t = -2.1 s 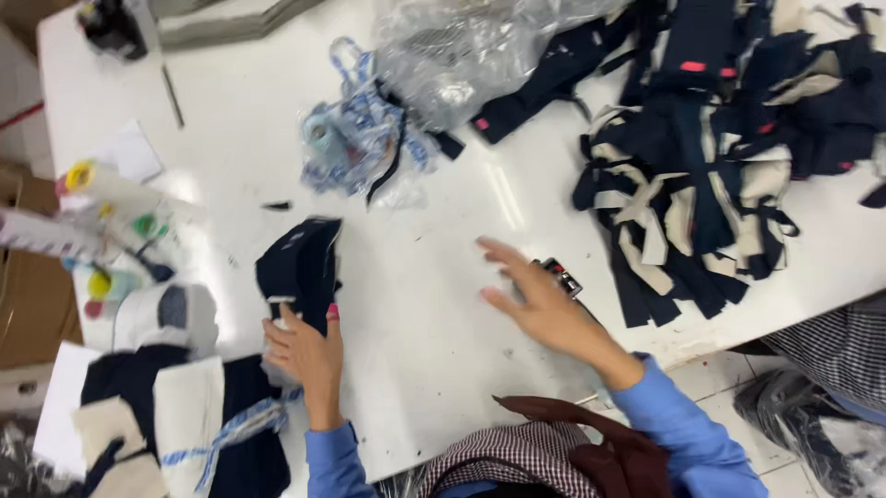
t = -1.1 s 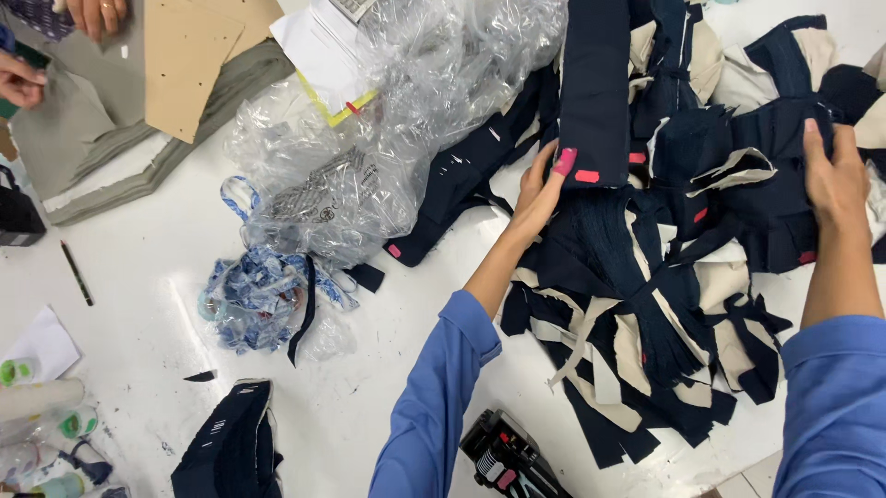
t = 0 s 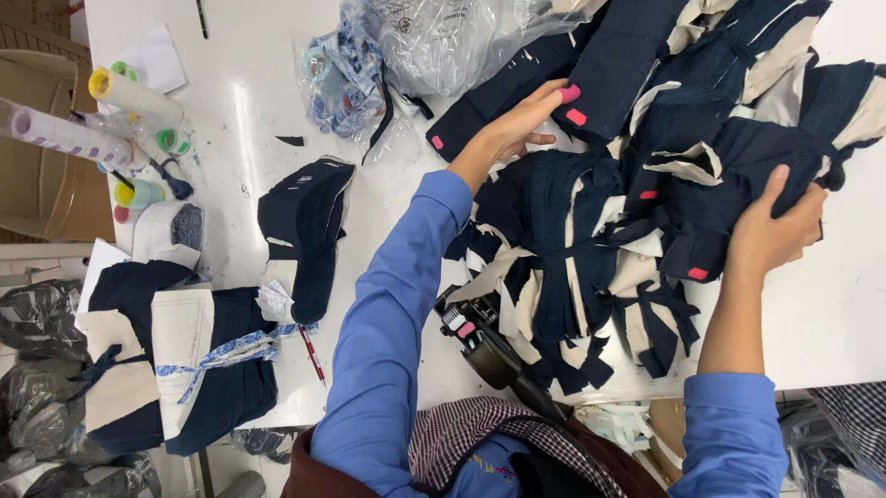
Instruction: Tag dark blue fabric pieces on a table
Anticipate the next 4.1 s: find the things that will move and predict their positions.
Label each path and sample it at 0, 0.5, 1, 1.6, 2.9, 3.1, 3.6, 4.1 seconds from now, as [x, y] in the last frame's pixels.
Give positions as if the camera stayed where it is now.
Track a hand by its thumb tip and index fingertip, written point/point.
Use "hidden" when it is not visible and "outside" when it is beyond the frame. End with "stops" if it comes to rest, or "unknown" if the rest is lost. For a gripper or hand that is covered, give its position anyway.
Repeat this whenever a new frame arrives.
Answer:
black label gun: [485, 343] [469, 342] [481, 339] [502, 354] [428, 426] stops
long narrow navy fabric bundle: [501, 90] [524, 69] [504, 78] [380, 294] stops
rectangular navy fabric stack: [616, 62] [617, 42] [617, 42] hidden hidden hidden hidden hidden
left hand: [573, 81]/[571, 75] [490, 126]/[466, 86] [476, 155]/[446, 99] [398, 376]/[353, 346] [408, 460]/[417, 436] [411, 451]/[417, 439] [409, 436]/[396, 463] [407, 442]/[412, 437]
right hand: [793, 169]/[811, 180] [512, 406]/[526, 355] [499, 394]/[508, 375] [520, 404]/[535, 398] [462, 467]/[473, 438] stops

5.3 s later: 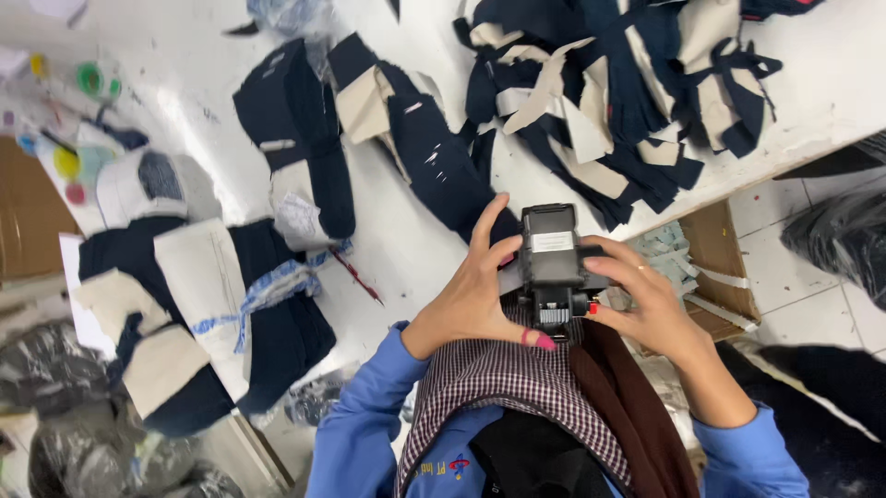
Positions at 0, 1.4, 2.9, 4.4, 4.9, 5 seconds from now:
black label gun: [554, 267] [601, 264] [581, 310] stops
long narrow navy fabric bundle: [422, 145] [421, 153] [432, 163] stops
left hand: [554, 339]/[536, 240] [533, 235]/[541, 209] [491, 244]/[494, 241] stops
right hand: [575, 307]/[586, 259] [597, 323]/[613, 319] [582, 347]/[597, 342] [574, 343]/[581, 332] stops

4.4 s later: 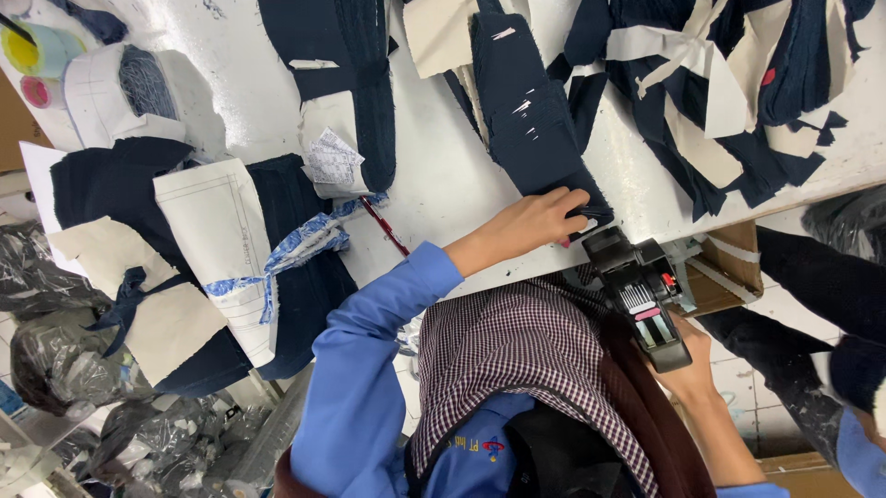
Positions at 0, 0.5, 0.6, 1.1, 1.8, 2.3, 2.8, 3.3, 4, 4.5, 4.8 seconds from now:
left hand: [571, 223]/[581, 222] [567, 224]/[577, 221] [571, 220]/[575, 220] [573, 218]/[586, 214] [569, 221]/[588, 212] [566, 225]/[585, 218] [564, 219]/[591, 216] [548, 168]/[569, 148] [562, 211]/[586, 207] [561, 212]/[575, 214] [560, 218]/[580, 210]
right hand: [634, 338]/[645, 327] [639, 337]/[648, 327] [640, 339]/[648, 329] [635, 334]/[641, 325] [641, 336]/[646, 330] [645, 335]/[648, 331] [640, 329]/[643, 326] [649, 333]/[656, 335] stops

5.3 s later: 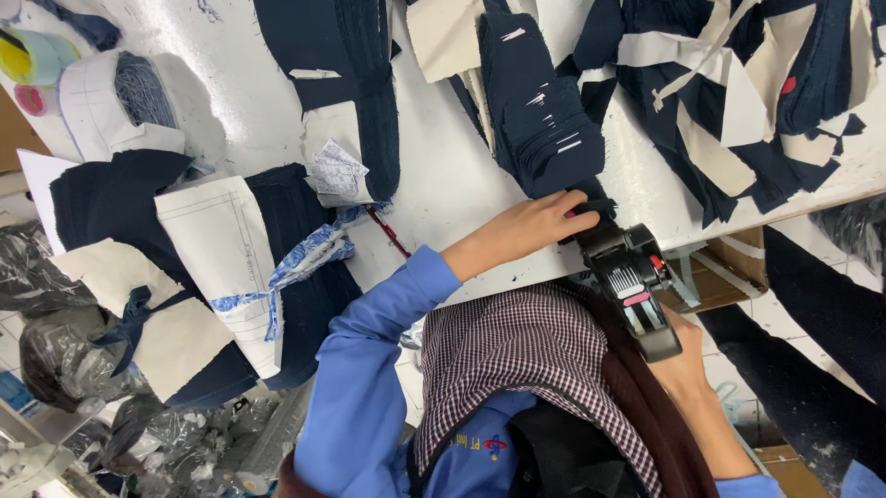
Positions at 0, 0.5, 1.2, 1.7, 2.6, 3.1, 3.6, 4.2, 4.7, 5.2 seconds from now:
black label gun: [631, 288] [637, 298] [637, 304] [633, 291] [635, 301] [626, 288] [635, 292] [650, 296] [648, 289] [645, 282]
long narrow navy fabric bundle: [534, 102] [533, 101] [528, 90] [528, 88] [529, 92] [529, 88] stops
left hand: [564, 220]/[592, 219] [561, 216]/[595, 215] [552, 220]/[574, 221] [552, 221]/[584, 218] [535, 219]/[590, 218] [560, 221]/[598, 219] [568, 179]/[590, 182] [552, 212]/[579, 219] [557, 211]/[570, 222] [559, 211]/[573, 216]
right hand: [639, 329]/[654, 346] [638, 332]/[651, 351] [646, 345]/[662, 362] [643, 337]/[657, 348] [641, 341]/[657, 353] [633, 340]/[647, 336] [651, 347]/[665, 358] [667, 351]/[683, 357] [670, 350]/[679, 349] [647, 331]/[669, 343]

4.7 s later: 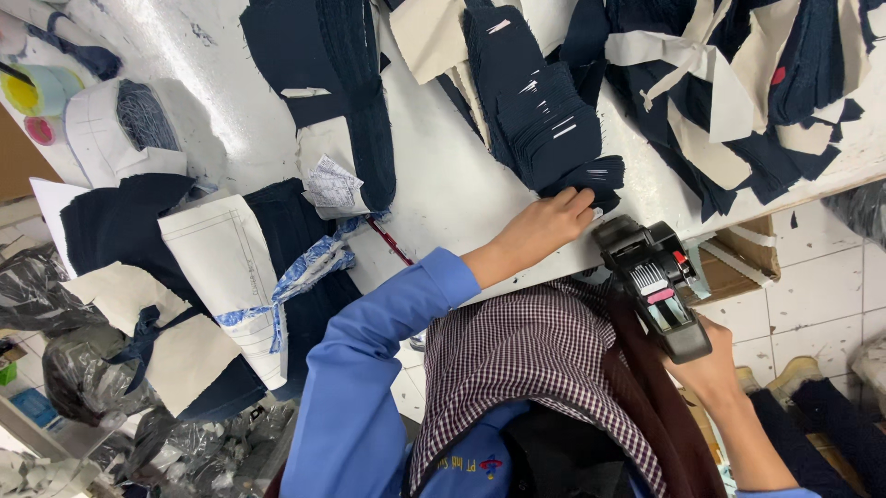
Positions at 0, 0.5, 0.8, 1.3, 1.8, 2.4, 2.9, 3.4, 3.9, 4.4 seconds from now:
black label gun: [653, 285] [650, 278] [635, 270] [642, 279] [650, 280] [647, 283] [642, 278] [661, 288] [650, 287] [640, 280]
left hand: [556, 213]/[569, 223] [558, 212]/[572, 217] [545, 215]/[584, 211] [550, 208]/[580, 211] [551, 204]/[572, 217] [551, 204]/[567, 218] [553, 209]/[577, 213] [546, 213]/[568, 217] [564, 203]/[569, 220] [560, 227]/[586, 211]
right hand: [679, 346]/[688, 345] [654, 328]/[678, 339] [644, 317]/[669, 330] [656, 327]/[677, 339] [665, 339]/[686, 341] [666, 337]/[681, 342] [658, 324]/[674, 331] [661, 330]/[685, 343] [681, 347]/[690, 343] [668, 330]/[674, 330]

